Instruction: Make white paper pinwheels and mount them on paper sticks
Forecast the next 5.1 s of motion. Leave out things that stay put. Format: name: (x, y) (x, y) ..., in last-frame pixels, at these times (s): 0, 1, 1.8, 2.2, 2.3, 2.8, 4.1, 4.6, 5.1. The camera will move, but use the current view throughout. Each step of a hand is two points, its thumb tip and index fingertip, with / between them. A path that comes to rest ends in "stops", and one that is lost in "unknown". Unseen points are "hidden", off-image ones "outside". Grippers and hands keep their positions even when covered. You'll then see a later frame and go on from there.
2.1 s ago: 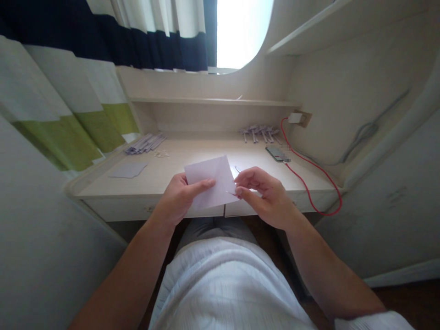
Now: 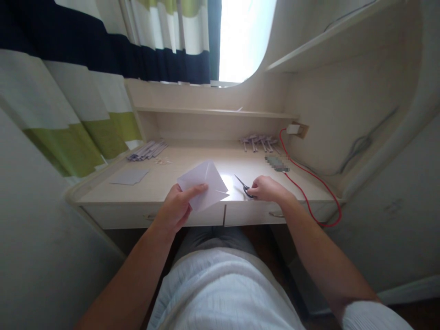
white paper square with diagonal cuts: (205, 185) (205, 184) (202, 182) (202, 182) (202, 182) (202, 181) (201, 180) (207, 186) (215, 195)
black-handled scissors: (245, 187) (253, 202) (251, 216) (250, 216) (250, 216) (249, 215) (249, 215) (247, 190) (244, 189)
left hand: (212, 184)/(208, 181) (212, 184)/(208, 182) (210, 183)/(205, 179) (210, 183)/(206, 180) (210, 183)/(206, 180) (210, 182)/(205, 181) (209, 181)/(202, 186) (214, 187)/(210, 188) (220, 195)/(218, 197)
right hand: (248, 193)/(252, 191) (254, 211)/(257, 212) (245, 236)/(256, 230) (243, 234)/(255, 230) (243, 233)/(255, 230) (243, 232)/(255, 229) (243, 232)/(257, 229) (246, 190)/(251, 191) (233, 176)/(233, 178)

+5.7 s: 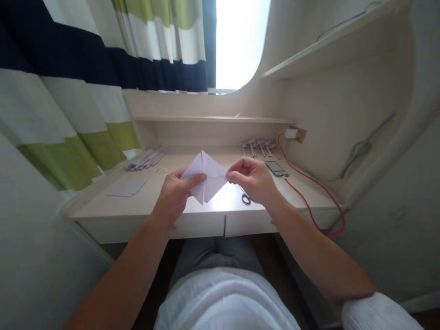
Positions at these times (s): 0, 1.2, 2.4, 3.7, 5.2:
white paper square with diagonal cuts: (205, 176) (202, 105) (201, 107) (202, 109) (210, 116)
left hand: (209, 176)/(205, 173) (206, 107)/(204, 108) (205, 108)/(201, 110) (207, 109)/(203, 112) (214, 114)/(214, 117)
right hand: (226, 174)/(229, 174) (213, 114)/(210, 111) (211, 117)/(211, 115) (213, 117)/(212, 114) (234, 163)/(237, 164)

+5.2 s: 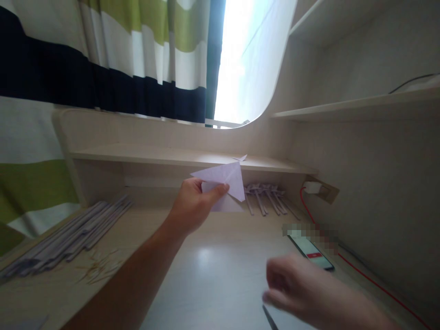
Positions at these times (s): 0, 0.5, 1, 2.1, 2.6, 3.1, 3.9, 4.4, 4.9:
white paper square with diagonal cuts: (223, 184) (221, 181) (213, 178) (205, 170) (194, 166) (197, 167) stops
black-handled scissors: (271, 320) (270, 320) (270, 321) (261, 197) (261, 215) stops
left hand: (235, 185)/(230, 185) (234, 184)/(227, 182) (226, 178)/(220, 172) (218, 170)/(211, 171) (208, 165)/(199, 167) (212, 166)/(204, 167) (209, 165)/(207, 168) (210, 164)/(207, 164) (212, 165)/(205, 159)

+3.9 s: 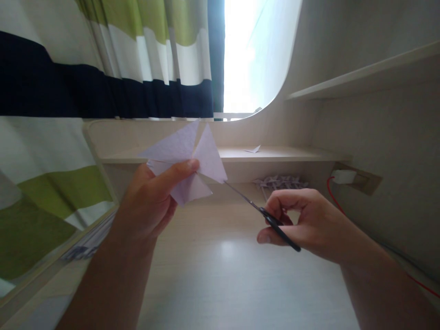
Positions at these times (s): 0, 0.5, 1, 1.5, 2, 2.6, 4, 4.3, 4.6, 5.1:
white paper square with diagonal cuts: (190, 164) (191, 164) (191, 163) (193, 160) (193, 160) (210, 175) (224, 190) (226, 191) (236, 233) (232, 176)
black-handled scissors: (265, 214) (265, 213) (267, 212) (270, 210) (270, 208) (252, 236) (242, 268) stops
left hand: (203, 160)/(201, 163) (204, 159)/(201, 159) (206, 160)/(199, 154) (209, 159)/(197, 154) (206, 157)/(198, 153) (220, 174)/(215, 171) (232, 191)/(229, 192) (233, 194)/(230, 193) (241, 240)/(236, 241) (225, 177)/(229, 160)
right hand: (252, 243)/(274, 232) (252, 243)/(275, 233) (252, 239)/(276, 230) (255, 236)/(278, 227) (254, 237)/(282, 226) (250, 258)/(263, 246) (250, 223)/(242, 219) (250, 204)/(256, 199) (245, 224)/(247, 226) (244, 183)/(246, 190)

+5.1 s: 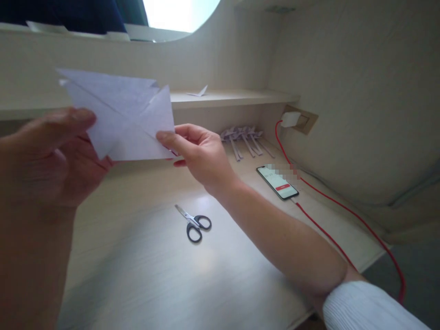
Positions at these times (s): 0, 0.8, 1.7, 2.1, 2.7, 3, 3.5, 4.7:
white paper square with diagonal cuts: (124, 119) (134, 132) (103, 130) (99, 129) (97, 128) (101, 128) stops
left hand: (107, 122)/(120, 92) (156, 145)/(153, 131) (130, 146)/(124, 149) (127, 147)/(125, 147) (126, 143)/(127, 134) (128, 150)/(125, 142) (132, 144)/(129, 138) (130, 141)/(126, 142)
right hand: (146, 129)/(162, 142) (148, 139)/(167, 153) (153, 170)/(145, 166) (149, 168)/(146, 165) (153, 164)/(153, 161) (159, 165)/(154, 162) (163, 166)/(150, 164) (159, 163)/(154, 162)

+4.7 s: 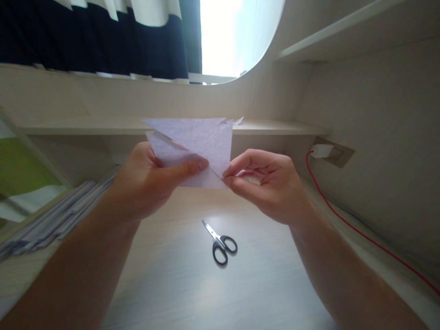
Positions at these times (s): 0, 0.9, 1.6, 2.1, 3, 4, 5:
white paper square with diagonal cuts: (195, 152) (196, 153) (195, 152) (196, 152) (194, 152) (194, 150) (183, 242)
left hand: (208, 162)/(204, 162) (209, 162)/(206, 161) (208, 162)/(206, 163) (209, 163)/(206, 163) (208, 163)/(205, 162) (210, 162)/(205, 160) (193, 243)/(189, 237)
right hand: (226, 181)/(225, 180) (229, 181)/(229, 182) (228, 183)/(227, 183) (229, 182)/(230, 182) (229, 185)/(225, 181) (229, 180)/(232, 176) (210, 253)/(211, 246)

